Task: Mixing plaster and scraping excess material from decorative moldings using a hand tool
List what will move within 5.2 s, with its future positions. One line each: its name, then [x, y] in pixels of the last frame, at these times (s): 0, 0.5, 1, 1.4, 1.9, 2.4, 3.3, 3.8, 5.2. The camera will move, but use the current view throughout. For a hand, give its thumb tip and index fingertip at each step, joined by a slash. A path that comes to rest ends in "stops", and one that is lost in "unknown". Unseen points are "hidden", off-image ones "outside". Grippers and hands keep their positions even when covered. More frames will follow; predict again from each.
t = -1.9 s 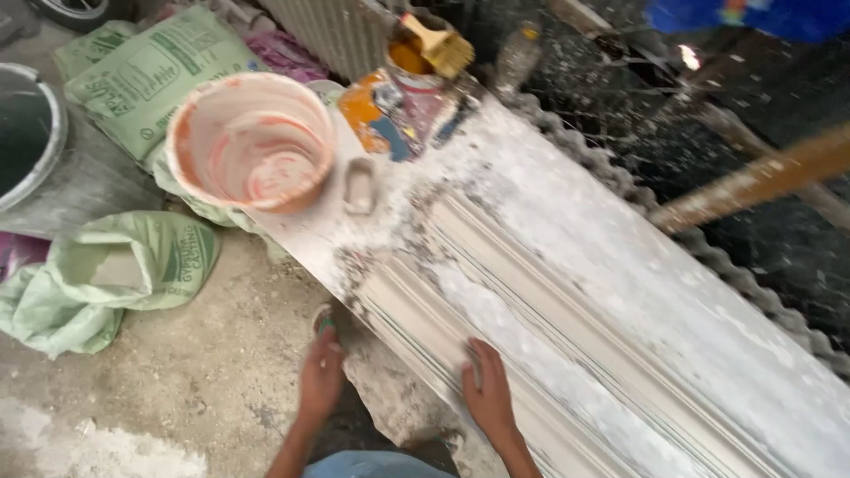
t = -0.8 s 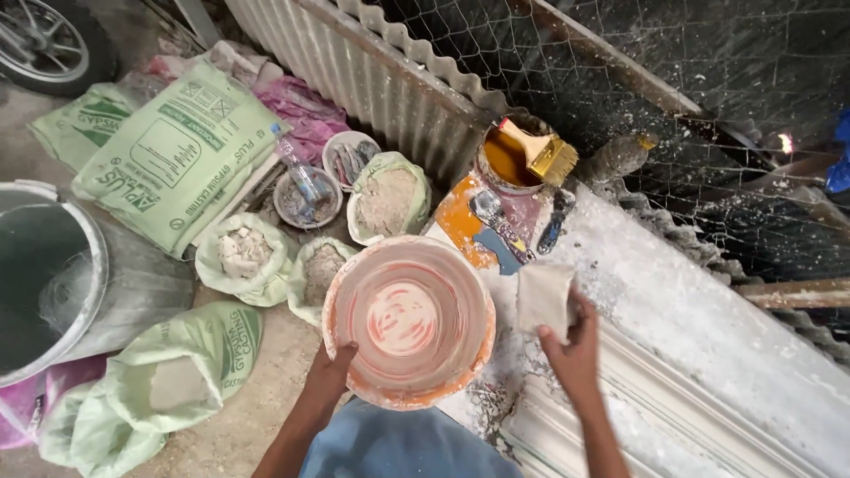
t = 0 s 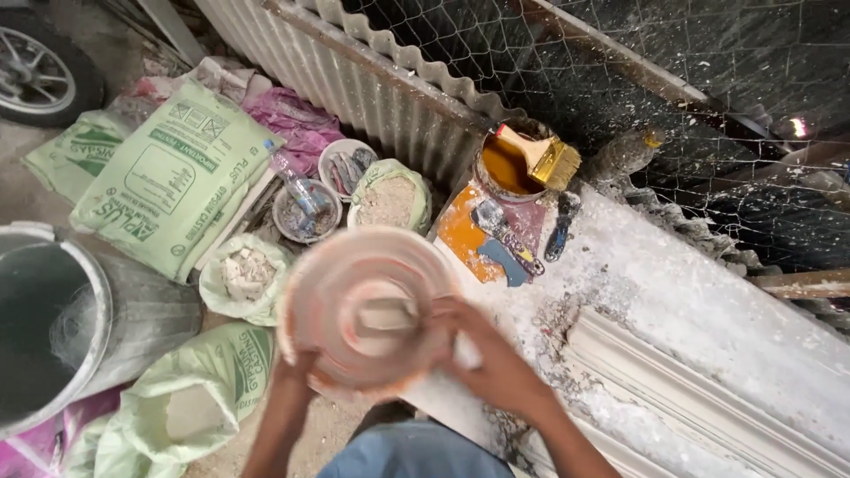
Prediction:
plaster-coated orange bucket: [369, 312] [351, 169] [398, 188] [394, 196] stops
putty knife with patterned handle: [505, 234] [505, 234] [505, 234] [505, 234] [504, 237] [397, 312] [367, 313] [423, 393] [500, 444]
left hand: [316, 345]/[315, 323] [335, 200]/[325, 193] [399, 228]/[379, 205] [458, 209]/[466, 199] [547, 257]/[542, 250] [397, 340]/[388, 306] [369, 340]/[364, 319] [439, 437]/[422, 424] outside/[505, 456]
right hand: [436, 361]/[423, 326] [472, 289]/[478, 267] [475, 292]/[480, 275] [474, 296]/[479, 275] [527, 340]/[528, 327] [546, 400]/[534, 393] [544, 396]/[531, 389] [541, 400]/[532, 398] [555, 415]/[547, 431]

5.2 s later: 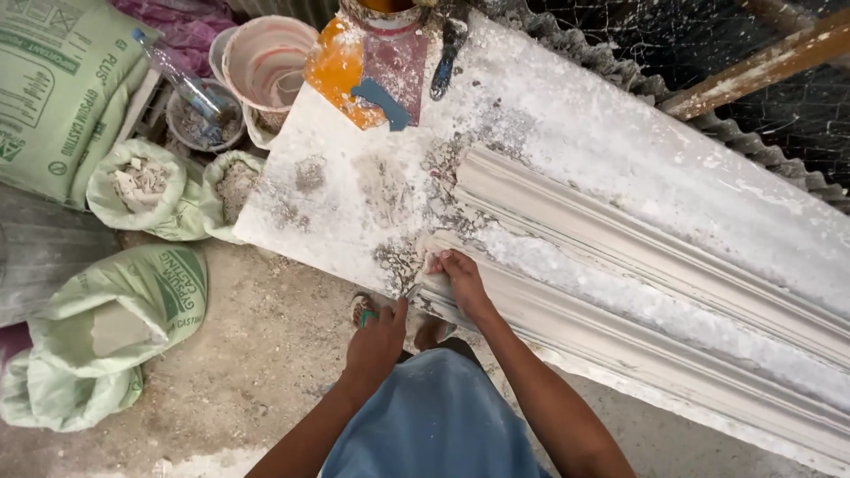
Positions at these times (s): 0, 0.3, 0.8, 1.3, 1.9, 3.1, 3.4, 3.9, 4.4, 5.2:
putty knife with patterned handle: [406, 297] [412, 292] [412, 287] [410, 278] [419, 269] [407, 262] [404, 260] [463, 266] [526, 284] [496, 266]
left hand: [397, 332]/[401, 300] [393, 328]/[403, 298] [401, 318]/[409, 292] [395, 307]/[404, 284] [402, 297]/[414, 274] [431, 270]/[429, 255] [440, 254]/[432, 235] [458, 277]/[441, 251] [507, 308]/[506, 281] [467, 275]/[469, 270]
right hand: [443, 250]/[436, 267] [446, 260]/[457, 264] [450, 261]/[455, 262] [450, 264]/[442, 255] [450, 258]/[455, 270] [454, 259]/[462, 271] [454, 260]/[461, 275] [502, 282]/[496, 263] [551, 300]/[534, 277] [523, 276]/[503, 260]

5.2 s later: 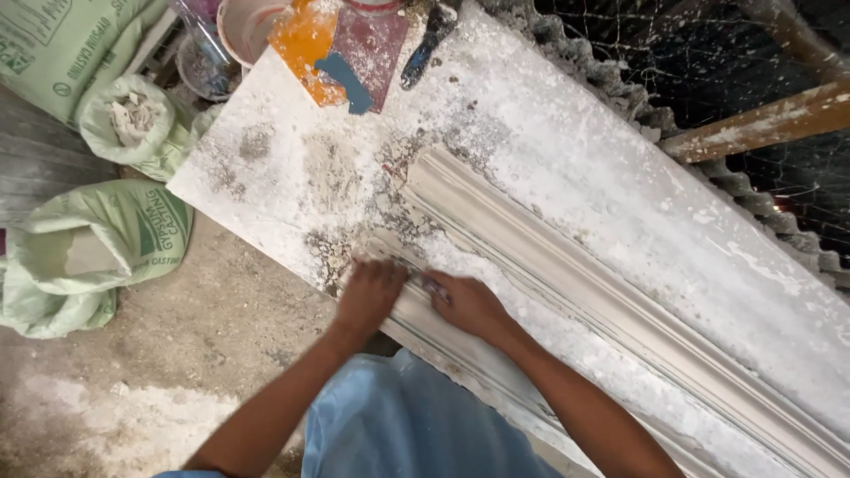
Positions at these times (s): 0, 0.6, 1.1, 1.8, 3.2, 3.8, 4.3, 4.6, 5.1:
putty knife with patterned handle: [420, 279] [419, 284] [392, 268] [416, 285] [666, 436] [700, 460] outside outside outside
left hand: [393, 281]/[397, 277] [398, 279]/[402, 277] [367, 262]/[374, 257] [402, 290]/[423, 281] [668, 440]/[672, 437] [694, 461]/[703, 461] outside outside outside
right hand: [433, 297]/[422, 275] [430, 305]/[423, 279] [401, 286]/[395, 262] [576, 424]/[609, 428] [596, 440]/[638, 467] outside outside outside outside

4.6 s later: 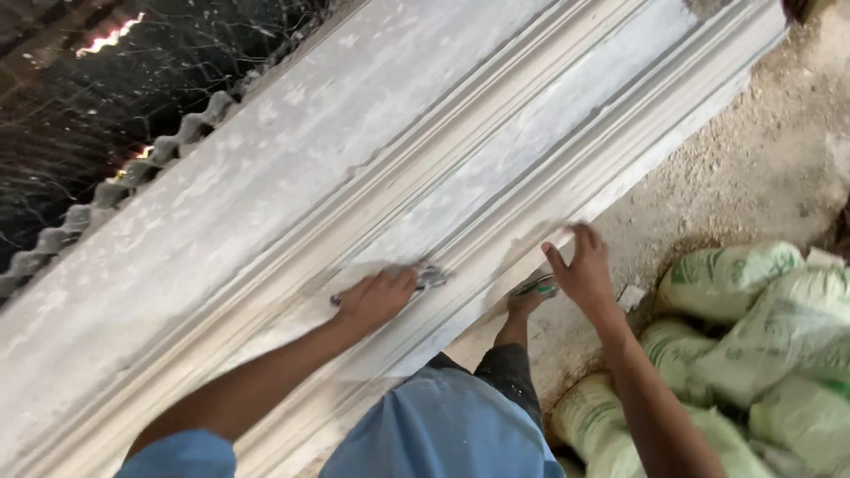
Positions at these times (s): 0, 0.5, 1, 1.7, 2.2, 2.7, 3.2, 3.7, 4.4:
putty knife with patterned handle: [396, 285] [585, 131] [649, 81] [700, 42] outside outside [816, 1] outside outside
left hand: [407, 280]/[401, 284] [601, 127]/[600, 121] [655, 78]/[655, 73] [705, 30]/[700, 31] outside outside [763, 17]/[760, 8] outside/[832, 9] [754, 1]/outside
right hand: [541, 245]/[564, 231] [645, 180]/[645, 163] [713, 97]/[754, 50] [751, 63]/[777, 26] [769, 45]/[777, 40] [777, 36]/[780, 38] [793, 29]/[794, 21] outside outside

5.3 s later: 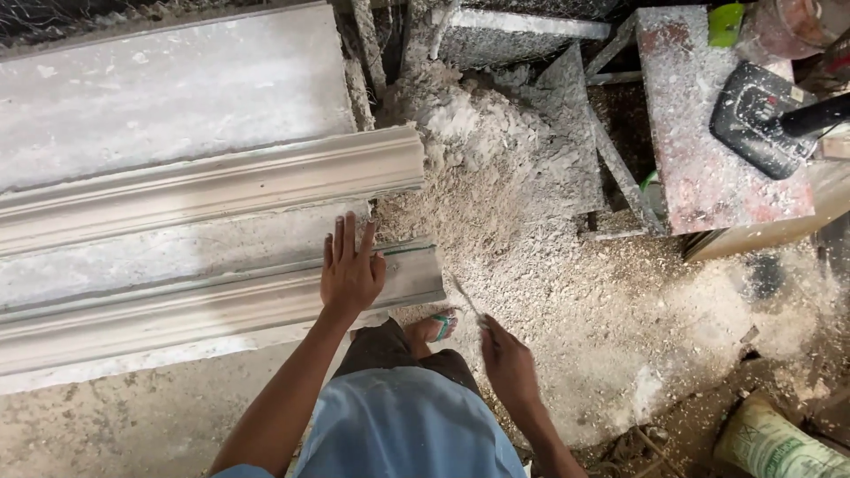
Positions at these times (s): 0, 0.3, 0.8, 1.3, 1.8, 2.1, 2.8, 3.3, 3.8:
putty knife with patterned handle: [475, 311] [485, 314] [478, 303] [458, 272] [487, 280] [481, 260] [457, 196] [449, 182] [442, 159]
left hand: [379, 254]/[374, 221] [383, 249]/[361, 211] [381, 247]/[365, 214] [377, 247]/[363, 212] [375, 245]/[363, 211] [374, 242]/[356, 209] [329, 142]/[315, 114] stops
right hand: [483, 334]/[481, 317] [489, 333]/[487, 317] [486, 325]/[482, 314] [459, 293]/[460, 279] [488, 294]/[488, 275] [490, 282]/[487, 268] [463, 219]/[461, 204] [446, 192]/[448, 186] [445, 174]/[447, 167]

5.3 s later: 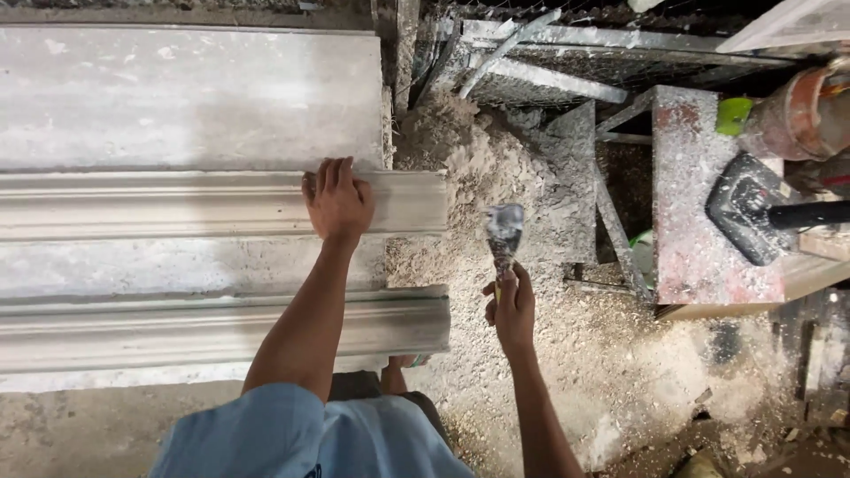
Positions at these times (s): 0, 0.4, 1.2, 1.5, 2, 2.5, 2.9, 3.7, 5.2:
putty knife with patterned handle: [503, 250] [499, 334] outside outside outside outside outside [210, 383] [269, 358]
left hand: [356, 179]/[351, 160] [343, 246]/[331, 221] outside outside outside outside outside [184, 410]/[206, 382] [239, 394]/[258, 373]
right hand: [513, 273]/[507, 264] [497, 379]/[492, 355] outside outside outside [146, 361]/[139, 321] [278, 361]/[279, 322] [385, 351]/[403, 312] [411, 358]/[440, 336]

